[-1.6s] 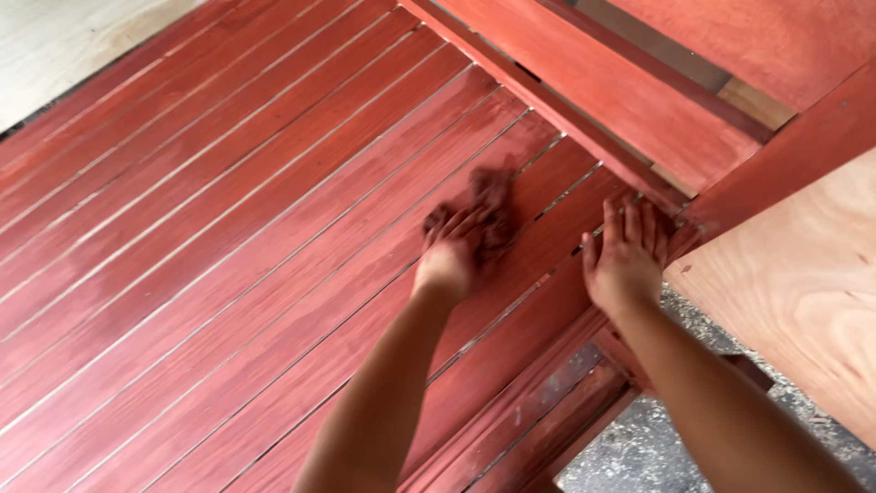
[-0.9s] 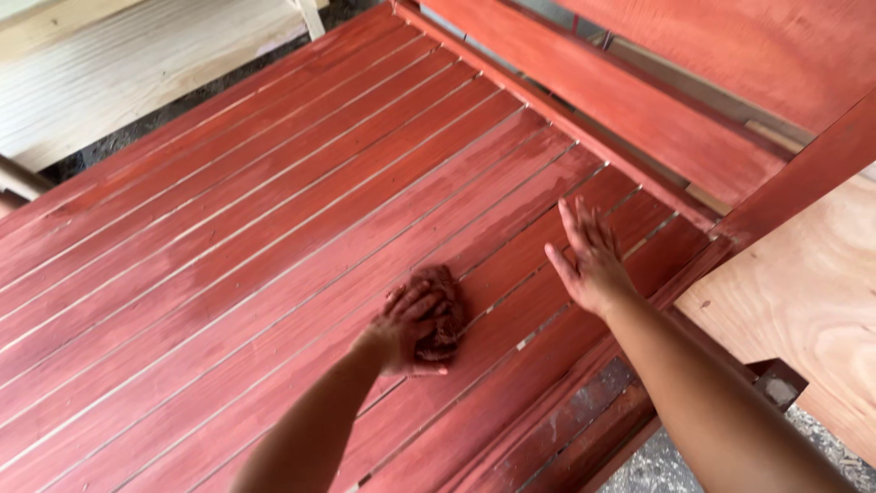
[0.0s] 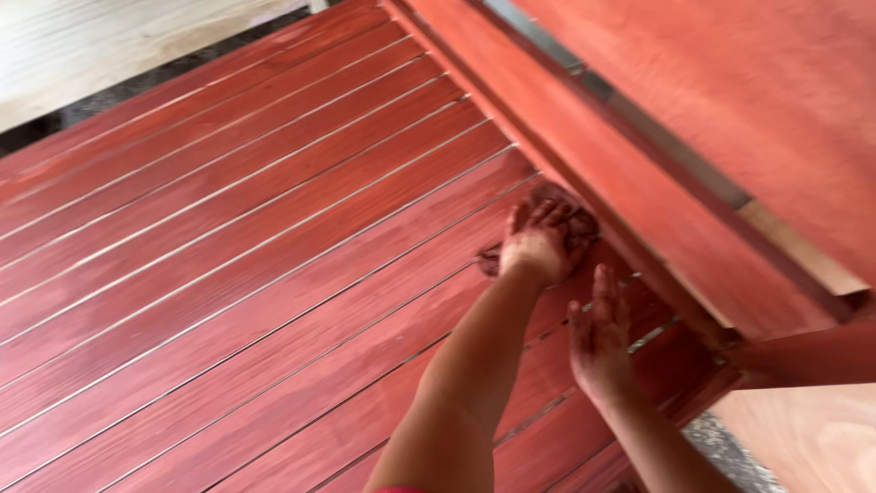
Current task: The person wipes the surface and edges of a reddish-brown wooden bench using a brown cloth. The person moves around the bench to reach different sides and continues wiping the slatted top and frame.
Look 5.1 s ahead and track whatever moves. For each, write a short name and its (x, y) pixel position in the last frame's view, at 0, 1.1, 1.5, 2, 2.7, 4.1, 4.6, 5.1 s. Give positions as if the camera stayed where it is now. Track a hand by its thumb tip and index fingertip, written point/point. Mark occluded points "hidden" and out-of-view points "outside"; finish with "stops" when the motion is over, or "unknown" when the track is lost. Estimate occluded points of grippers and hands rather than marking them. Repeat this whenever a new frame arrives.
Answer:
crumpled brown cloth: (550, 226) (543, 222) (340, 342) (457, 236) (300, 324) (346, 269) (486, 177) (308, 307)
left hand: (587, 244)/(575, 218) (578, 237)/(573, 207) (358, 374)/(363, 346) (494, 259)/(488, 236) (332, 345)/(325, 323) (374, 284)/(356, 243) (508, 207)/(508, 188) (273, 307)/(284, 292)
right hand: (574, 306)/(602, 269) (537, 297)/(579, 257) (527, 293)/(541, 255) (525, 299)/(541, 263) (527, 295)/(542, 259) (530, 298)/(544, 262) (536, 301)/(550, 265) (536, 290)/(547, 255)

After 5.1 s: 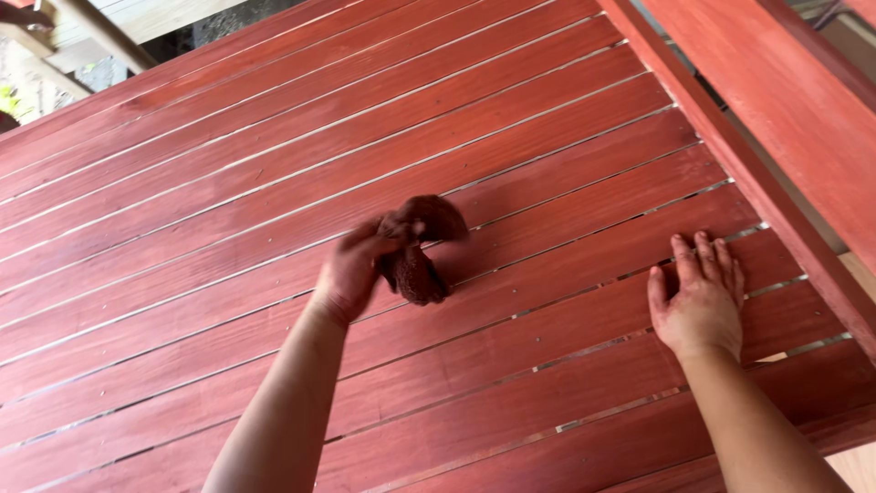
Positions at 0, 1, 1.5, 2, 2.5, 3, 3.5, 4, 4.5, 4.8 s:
crumpled brown cloth: (418, 244) (657, 130) (286, 276) (541, 165) (419, 223) (408, 227) (506, 226) (231, 341) (563, 255) (561, 279)
left hand: (388, 237)/(396, 224) (660, 161)/(659, 125) (292, 287)/(279, 264) (581, 210)/(545, 147) (430, 261)/(416, 222) (458, 264)/(404, 219) (516, 262)/(504, 230) (277, 372)/(227, 346) (589, 295)/(580, 237) (536, 324)/(557, 284)
right hand: (657, 269)/(678, 235) (654, 281)/(678, 245) (659, 268)/(681, 233) (660, 272)/(682, 236) (657, 270)/(681, 235) (656, 269)/(679, 234) (664, 264)/(686, 228) (610, 319)/(639, 271) (649, 369)/(675, 320) (644, 363)/(678, 316)

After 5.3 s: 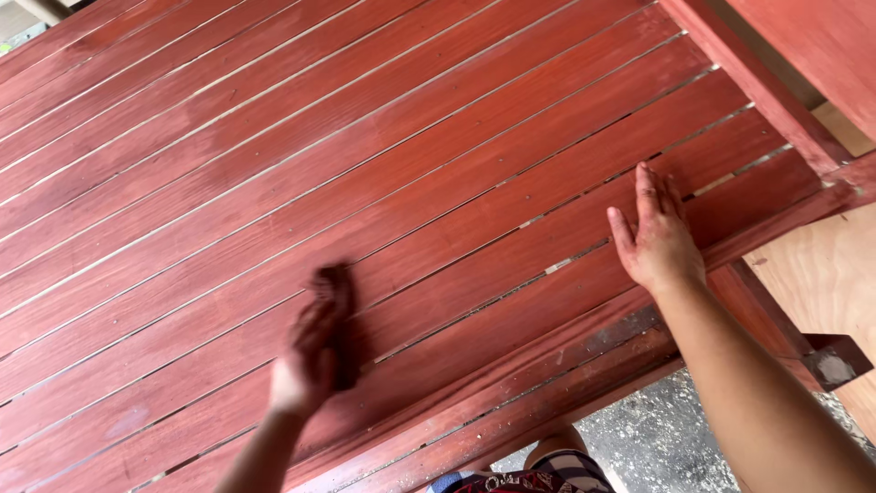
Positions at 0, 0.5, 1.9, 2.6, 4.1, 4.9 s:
crumpled brown cloth: (334, 315) (673, 225) (331, 427) (742, 205) (214, 437) (364, 293)
left hand: (317, 352)/(334, 308) (680, 249)/(703, 219) (343, 456)/(329, 394) (715, 275)/(714, 205) (200, 447)/(184, 416) (381, 305)/(359, 265)
right hand: (612, 210)/(648, 163) (710, 212)/(725, 165) (522, 289)/(528, 247) (817, 296)/(811, 263) (507, 338)/(510, 299) (476, 235)/(487, 181)

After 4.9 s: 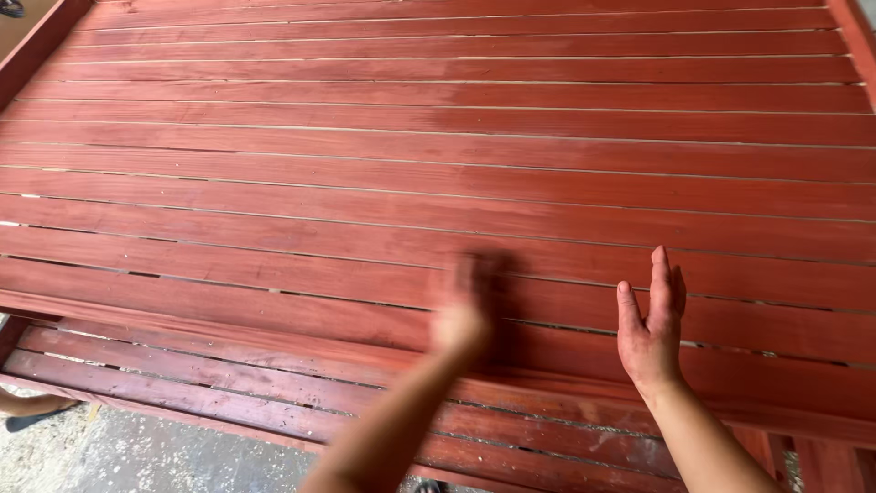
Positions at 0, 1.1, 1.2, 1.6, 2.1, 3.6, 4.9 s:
crumpled brown cloth: (479, 278) (204, 229) (248, 226) (514, 225) (240, 189) (544, 147) (290, 215)
left hand: (485, 297)/(492, 254) (242, 233)/(198, 215) (280, 236)/(251, 216) (508, 263)/(525, 244) (260, 193)/(252, 180) (544, 177)/(555, 156) (291, 232)/(297, 204)
right hand: (621, 289)/(659, 252) (466, 225)/(493, 198) (477, 227)/(505, 203) (526, 224)/(550, 202) (524, 218)/(544, 201) (566, 189)/(582, 180) (506, 188)/(513, 177)

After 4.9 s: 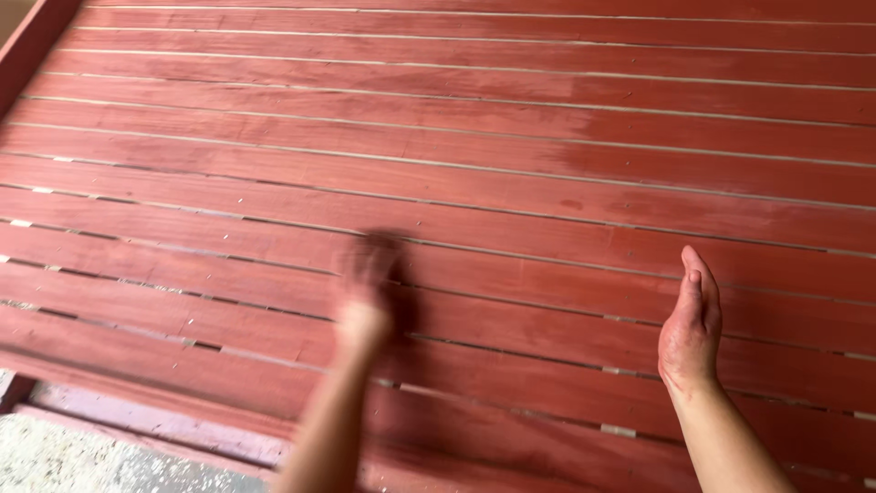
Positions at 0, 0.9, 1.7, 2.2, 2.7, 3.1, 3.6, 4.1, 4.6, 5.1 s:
crumpled brown cloth: (376, 263) (638, 367) (482, 408) (177, 319) (496, 387) (362, 304) (214, 238) (491, 282) (294, 223) (369, 196)
left hand: (377, 283)/(385, 250) (625, 395)/(650, 363) (492, 439)/(491, 425) (191, 308)/(191, 296) (500, 419)/(524, 387) (345, 326)/(361, 301) (244, 247)/(226, 226) (489, 311)/(499, 279) (278, 206)/(292, 201) (387, 229)/(379, 181)
right hand: (699, 275)/(689, 249) (842, 447)/(816, 395) (660, 396)/(653, 347) (500, 368)/(512, 331) (521, 340)/(527, 304) (456, 298)/(470, 269) (434, 297)/(451, 275) (506, 297)/(522, 277) (457, 257)/(469, 238) (484, 280)/(499, 260)

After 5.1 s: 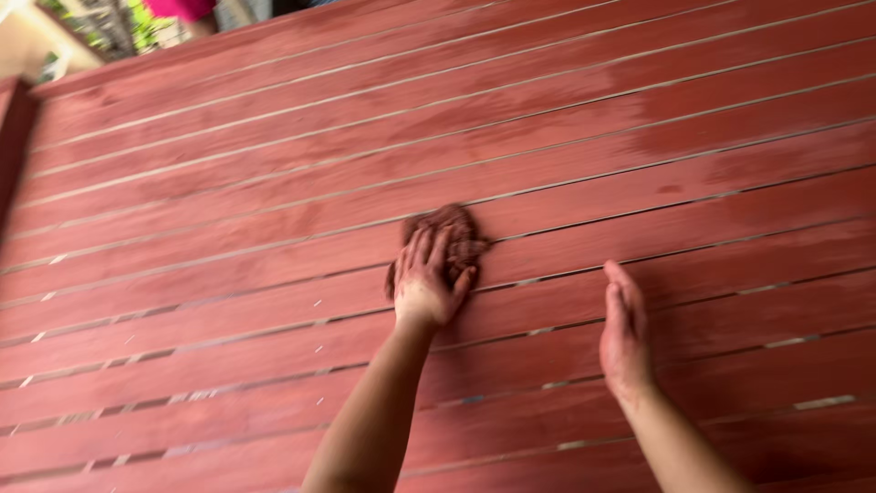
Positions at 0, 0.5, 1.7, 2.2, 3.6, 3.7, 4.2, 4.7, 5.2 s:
crumpled brown cloth: (443, 244) (673, 188) (381, 256) (657, 231) (601, 169) (594, 167) (256, 244) (510, 240) (296, 311)
left hand: (475, 271)/(449, 225) (715, 220)/(707, 178) (402, 278)/(396, 248) (688, 276)/(680, 233) (629, 199)/(623, 156) (608, 200)/(600, 160) (277, 251)/(260, 233) (518, 277)/(521, 237) (311, 332)/(304, 299)
right hand: (617, 286)/(610, 262) (762, 282)/(744, 258) (639, 279)/(628, 255) (738, 264)/(726, 242) (692, 282)/(691, 257) (679, 276)/(679, 252) (586, 266)/(584, 245) (600, 263)/(596, 237) (508, 277)/(505, 251)

